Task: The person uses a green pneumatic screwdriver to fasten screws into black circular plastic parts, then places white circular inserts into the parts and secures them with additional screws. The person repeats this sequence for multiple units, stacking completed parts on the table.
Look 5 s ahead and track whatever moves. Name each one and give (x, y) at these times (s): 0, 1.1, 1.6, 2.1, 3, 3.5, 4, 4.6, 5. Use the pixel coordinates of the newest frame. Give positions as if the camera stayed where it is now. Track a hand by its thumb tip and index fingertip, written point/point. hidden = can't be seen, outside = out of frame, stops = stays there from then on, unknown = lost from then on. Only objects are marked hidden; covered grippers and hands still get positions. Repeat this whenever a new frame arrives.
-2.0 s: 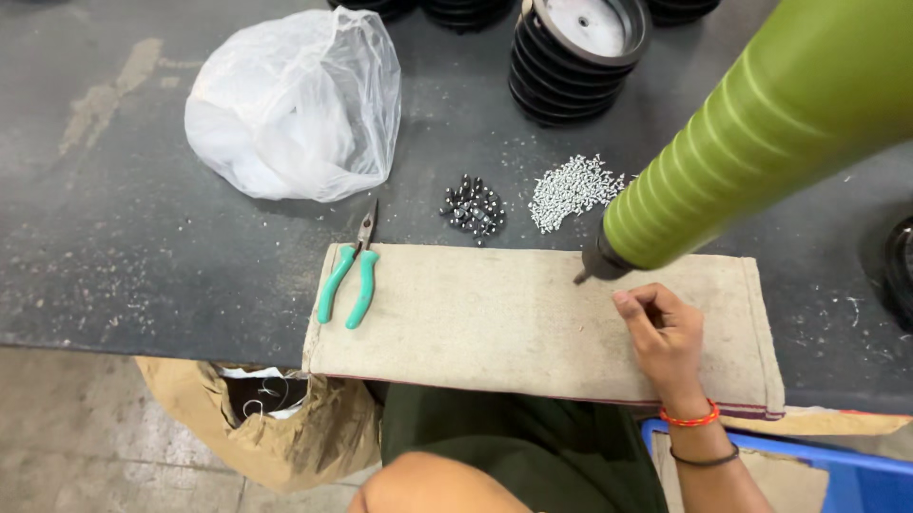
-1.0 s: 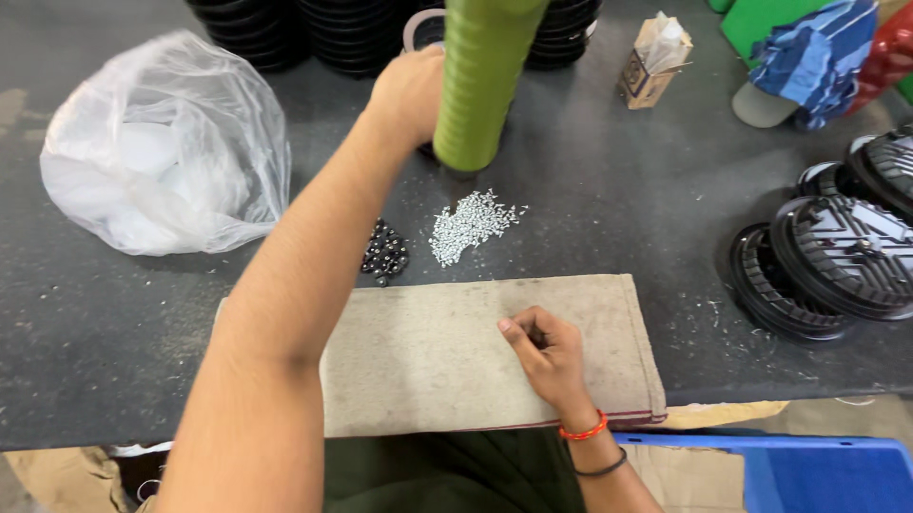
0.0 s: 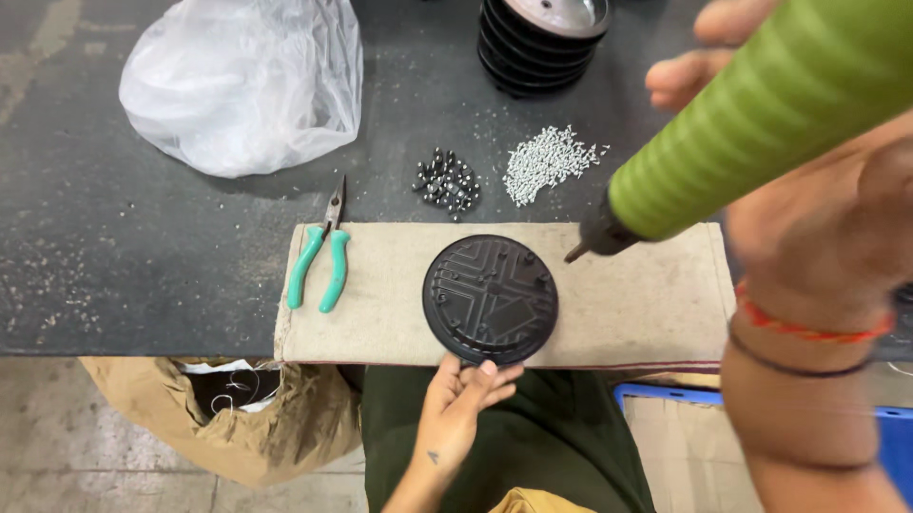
green pneumatic screwdriver: (763, 121) (695, 149) (695, 129) (676, 140) (723, 127) (730, 137) (714, 138) (698, 127) (693, 129)
black round plastic housing: (489, 299) (506, 288) stops
left hand: (488, 363)/(491, 341) (475, 219)/(465, 211) (466, 229)/(452, 221) (467, 222)/(458, 210) (459, 211)/(452, 204) (505, 254)/(496, 251) (502, 258)/(497, 251) (504, 266)/(499, 256) (499, 278)/(499, 266)
right hand: (780, 161)/(763, 131) (565, 196)/(590, 176) (554, 190)/(580, 173) (533, 194)/(560, 179) (586, 174)/(614, 156) (590, 199)/(616, 174) (576, 197)/(602, 173) (572, 181)/(598, 160) (568, 174)/(596, 157)

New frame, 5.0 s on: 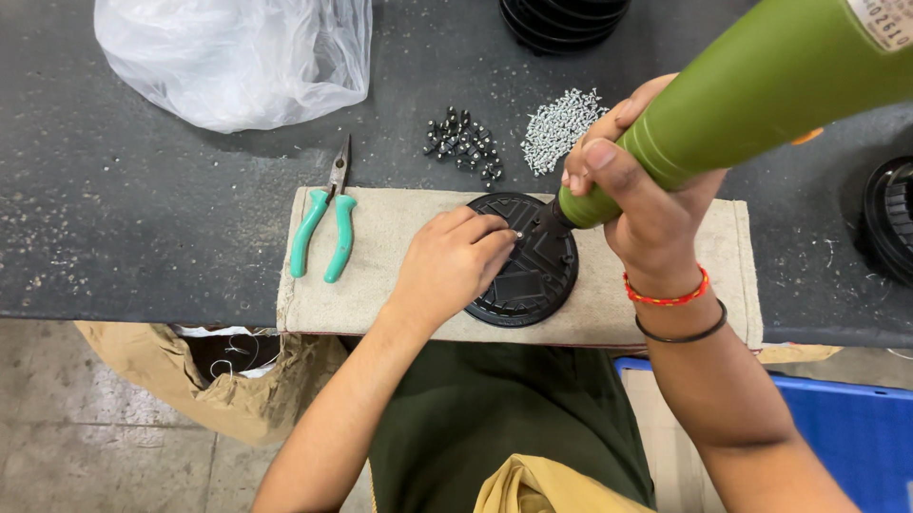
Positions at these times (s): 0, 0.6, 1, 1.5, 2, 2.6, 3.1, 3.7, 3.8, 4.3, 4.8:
green pneumatic screwdriver: (742, 100) (720, 101) (712, 111) (723, 104) (710, 118) (703, 130) (705, 123) (756, 81) (778, 78) outside outside
black round plastic housing: (518, 261) (518, 261) (518, 261) (516, 259) (517, 259) (520, 261) (522, 261) (515, 288) (525, 284) (483, 238) (483, 238)
small black screw: (518, 234) (519, 236) (519, 238) (508, 239) (508, 239) (508, 239) (508, 239) (503, 273) (498, 258) hidden hidden
left hand: (507, 249)/(508, 237) (504, 249)/(514, 237) (512, 248)/(513, 240) (482, 234)/(477, 207) (481, 233)/(480, 206) (481, 235)/(481, 209) (482, 241)/(482, 213) (507, 365)/(501, 296) (505, 348)/(495, 291) (401, 74)/(404, 66) (210, 52)/(203, 27)
right hand: (597, 144)/(628, 126) (571, 150)/(603, 135) (558, 163)/(588, 148) (593, 137)/(626, 116) (593, 142)/(626, 125) (600, 142)/(630, 126) (575, 156)/(608, 130) (684, 115)/(700, 62) (744, 136)/(736, 73) (641, 195)/(629, 190) (626, 206)/(616, 199)

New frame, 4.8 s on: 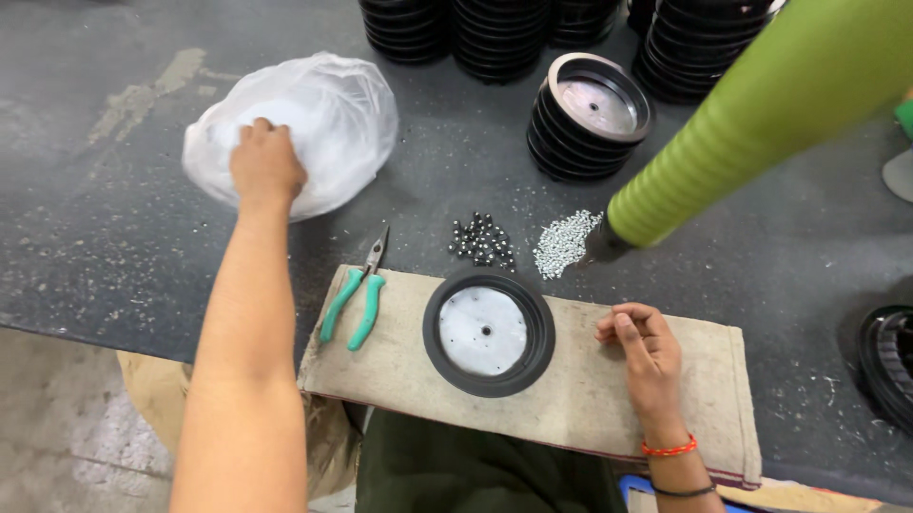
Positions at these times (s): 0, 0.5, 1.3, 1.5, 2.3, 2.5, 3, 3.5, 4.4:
black round plastic housing: (488, 332) (488, 332) (488, 332) (488, 332) (498, 326) (530, 356) (572, 408) (561, 423) (514, 356)
white circular insert: hidden hidden (504, 409) (519, 411) (545, 371) (548, 402) (584, 438) (553, 405) (512, 361)
left hand: (291, 152)/(290, 134) (286, 87)/(276, 92) (482, 430)/(488, 401) (500, 446)/(512, 422) (447, 316)/(442, 291) (506, 384)/(503, 358) (566, 482)/(558, 389) (533, 464)/(560, 399) (502, 368)/(497, 309)
right hand: (624, 318)/(616, 310) (628, 320)/(621, 313) (549, 421)/(552, 388) (557, 444)/(554, 412) (602, 385)/(603, 366) (584, 405)/(588, 381) (583, 429)/(621, 406) (572, 429)/(637, 403) (517, 398)/(539, 331)

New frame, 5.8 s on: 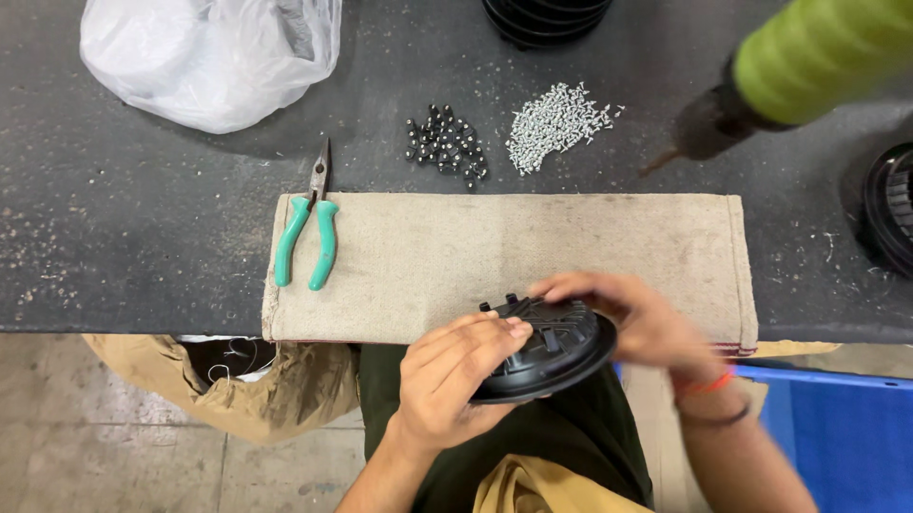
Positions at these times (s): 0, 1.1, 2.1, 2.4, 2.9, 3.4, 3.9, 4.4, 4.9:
green pneumatic screwdriver: (813, 60) (813, 60) (813, 60) (844, 55) (863, 191) (846, 173) (854, 128) outside outside
black round plastic housing: (542, 352) (533, 310) (540, 300) (537, 292) (541, 291) (551, 289) (553, 277) (487, 273) (512, 298)
small silver screw: hidden hidden (547, 305) (545, 296) (552, 292) (565, 291) (562, 283) hidden hidden
left hand: (545, 382)/(518, 332) (531, 341)/(514, 286) (536, 327)/(523, 271) (538, 318)/(521, 260) (545, 318)/(529, 259) (549, 313)/(543, 254) (555, 309)/(542, 249) (456, 293)/(430, 242) (489, 333)/(469, 276)
right hand: (573, 352)/(555, 298) (581, 229)/(572, 221) (822, 203)/(857, 198) (720, 121)/(749, 66) (776, 206)/(805, 158) (733, 201)/(776, 141) (691, 190)/(735, 137) (592, 261)/(594, 161) (542, 320)/(543, 277)

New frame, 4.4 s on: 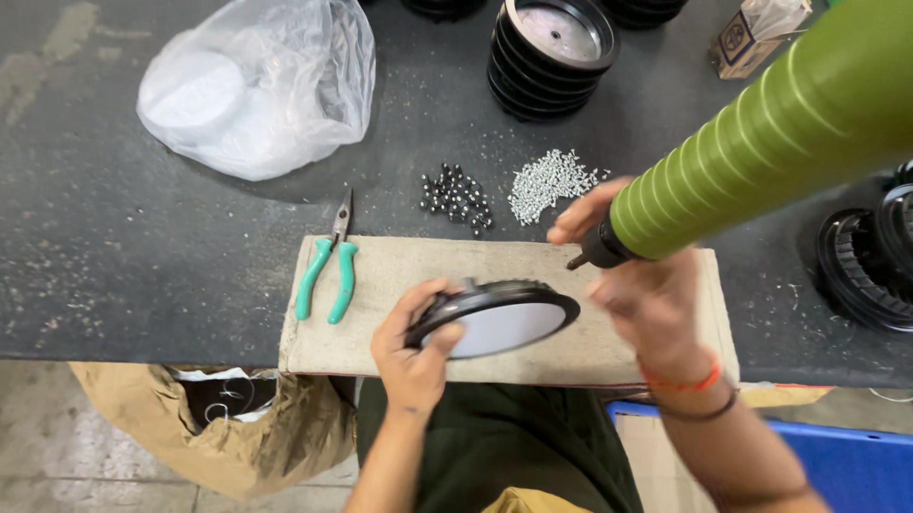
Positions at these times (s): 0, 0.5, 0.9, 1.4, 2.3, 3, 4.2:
green pneumatic screwdriver: (763, 143) (763, 143) (763, 143) (763, 143) (763, 143) (763, 143) (789, 245)
black round plastic housing: (492, 311) (516, 336) (522, 358) (536, 337) (519, 347) (518, 338) (530, 319)
small silver screw: hidden hidden hidden (585, 197) hidden hidden (539, 317)
left hand: (464, 328)/(441, 282) (494, 367)/(477, 313) (524, 387)/(506, 338) (525, 367)/(500, 326) (541, 378)/(511, 330) (541, 363)/(510, 314) (543, 345)/(502, 301)
right hand: (590, 295)/(589, 212) (542, 357)/(543, 315) (529, 367)/(525, 328) (595, 200)/(594, 195) (567, 362)/(548, 349) (574, 350)/(554, 343) (712, 252)/(729, 233)

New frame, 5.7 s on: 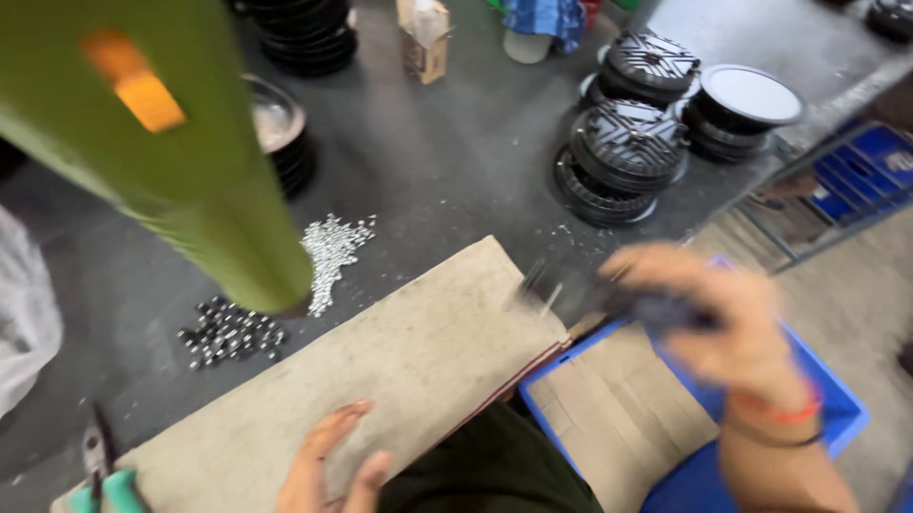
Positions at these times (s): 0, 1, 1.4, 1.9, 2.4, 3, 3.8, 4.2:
green pneumatic screwdriver: (157, 128) (157, 128) (157, 128) (157, 128) (395, 150) (426, 185) (452, 225) (443, 216)
black round plastic housing: (628, 302) (682, 176) (702, 132) hidden hidden hidden hidden hidden
black round plastic housing: (271, 114) (271, 114) (230, 112) (141, 109) (337, 404) (333, 411) stops
left hand: (382, 450)/(350, 425) (254, 266)/(229, 222) (250, 138)/(246, 111) (81, 133)/(80, 121) (268, 396)/(264, 391) (284, 351)/(278, 338) (279, 347)/(265, 336) (265, 344)/(253, 337)

